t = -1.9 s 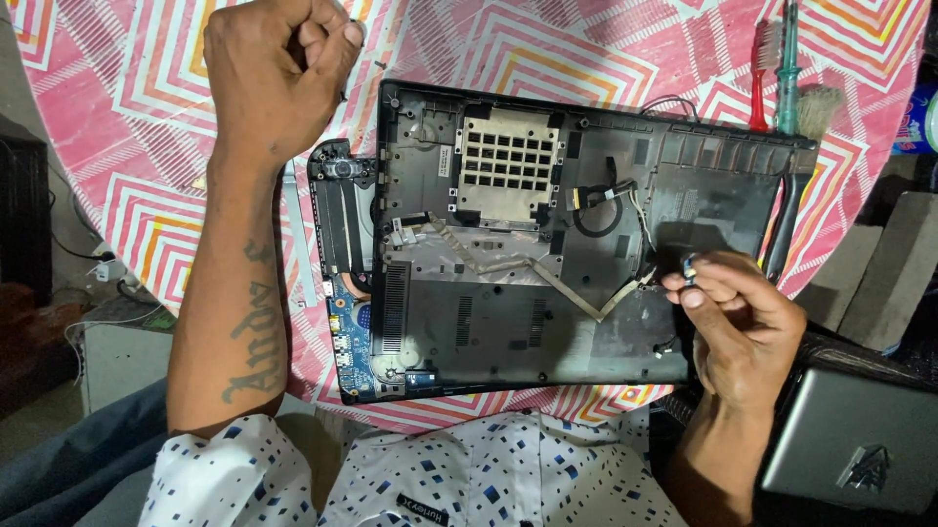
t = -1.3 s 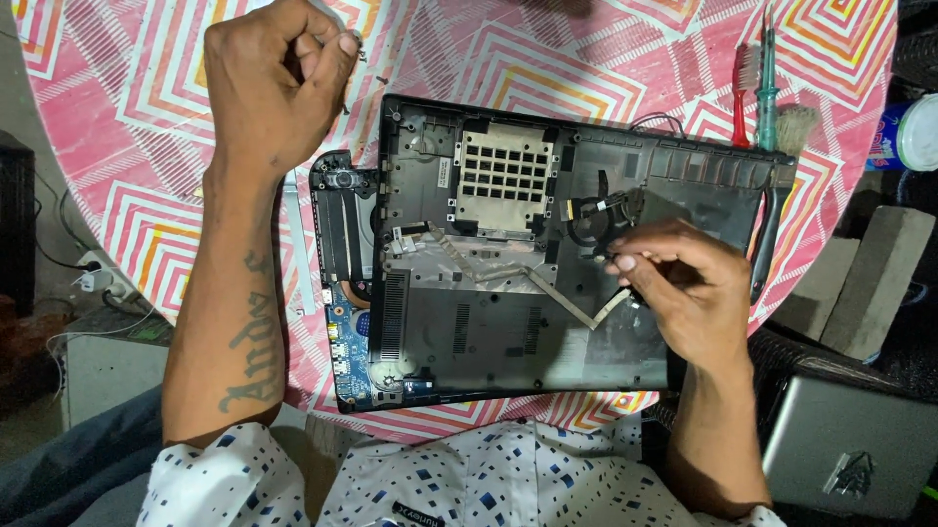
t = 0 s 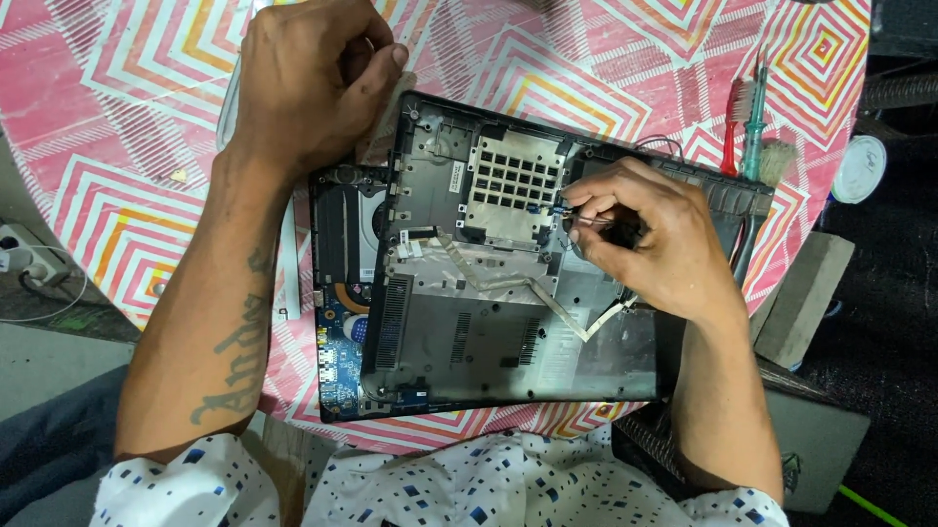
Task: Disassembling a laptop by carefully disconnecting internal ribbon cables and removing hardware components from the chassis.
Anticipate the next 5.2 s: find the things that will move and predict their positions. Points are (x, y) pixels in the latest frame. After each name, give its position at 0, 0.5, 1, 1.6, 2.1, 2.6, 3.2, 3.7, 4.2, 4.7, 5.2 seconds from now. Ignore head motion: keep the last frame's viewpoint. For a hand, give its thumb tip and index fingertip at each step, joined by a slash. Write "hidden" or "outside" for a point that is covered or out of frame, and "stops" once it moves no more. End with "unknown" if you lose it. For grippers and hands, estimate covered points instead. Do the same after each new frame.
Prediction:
right hand: (576, 239)/(571, 200) (573, 234)/(569, 224) (570, 236)/(570, 217) (574, 245)/(567, 221) (565, 241)/(562, 221) (557, 247)/(554, 232) (552, 242)/(563, 221) (550, 248)/(564, 213) (544, 245)/(562, 212) stops

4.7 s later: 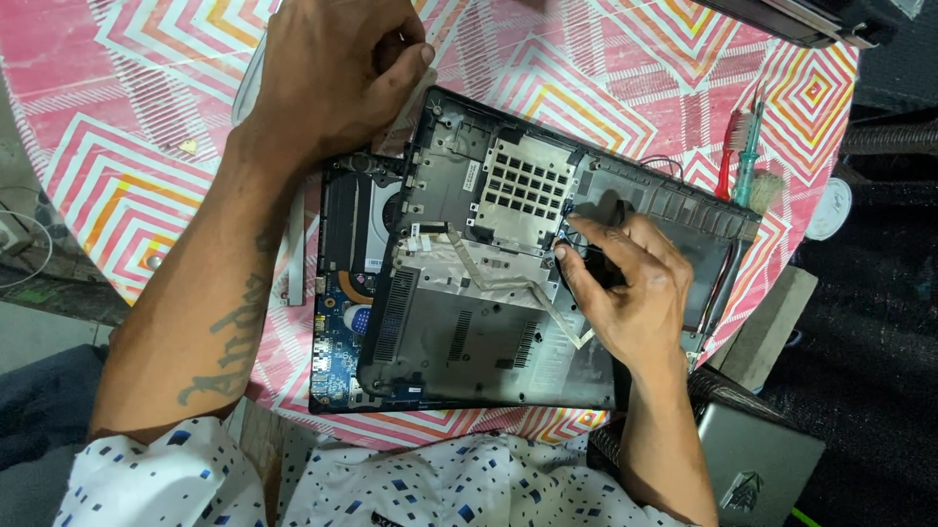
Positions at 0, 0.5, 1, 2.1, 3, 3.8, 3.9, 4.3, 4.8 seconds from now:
left hand: (420, 53)/(412, 45) (421, 50)/(412, 45) (414, 54)/(404, 49) (417, 50)/(407, 41) (441, 117)/(414, 88) (439, 119)/(410, 92) stops
right hand: (557, 253)/(574, 220) (556, 252)/(569, 222) (551, 250)/(574, 215) (555, 252)/(566, 208) (559, 244)/(567, 200) (554, 248)/(575, 205) stops

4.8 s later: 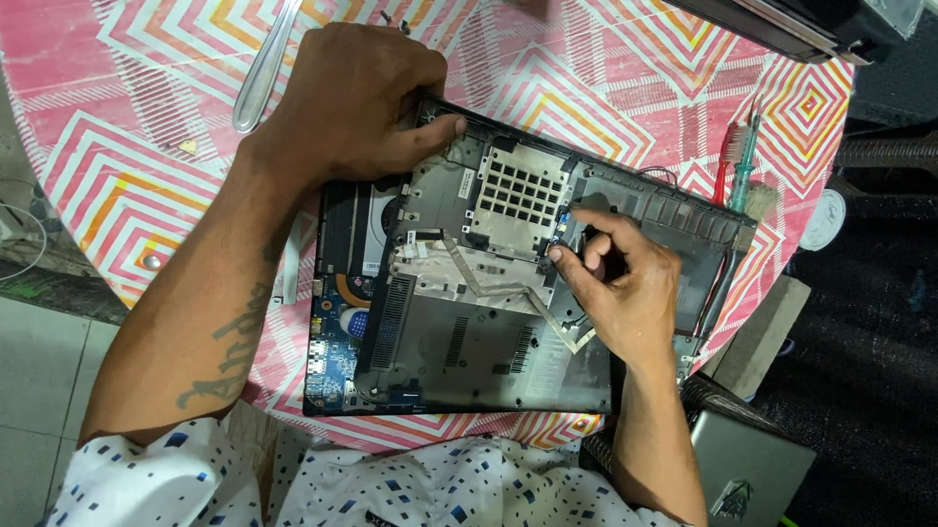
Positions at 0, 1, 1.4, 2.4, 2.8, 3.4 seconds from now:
left hand: (446, 126)/(415, 101) (444, 128)/(408, 106) (443, 126)/(410, 105) (445, 125)/(410, 94) (460, 98)/(411, 89) (439, 58)/(393, 81)
right hand: (556, 253)/(577, 213) (559, 254)/(563, 225) (555, 256)/(561, 224) (579, 259)/(583, 219) unknown

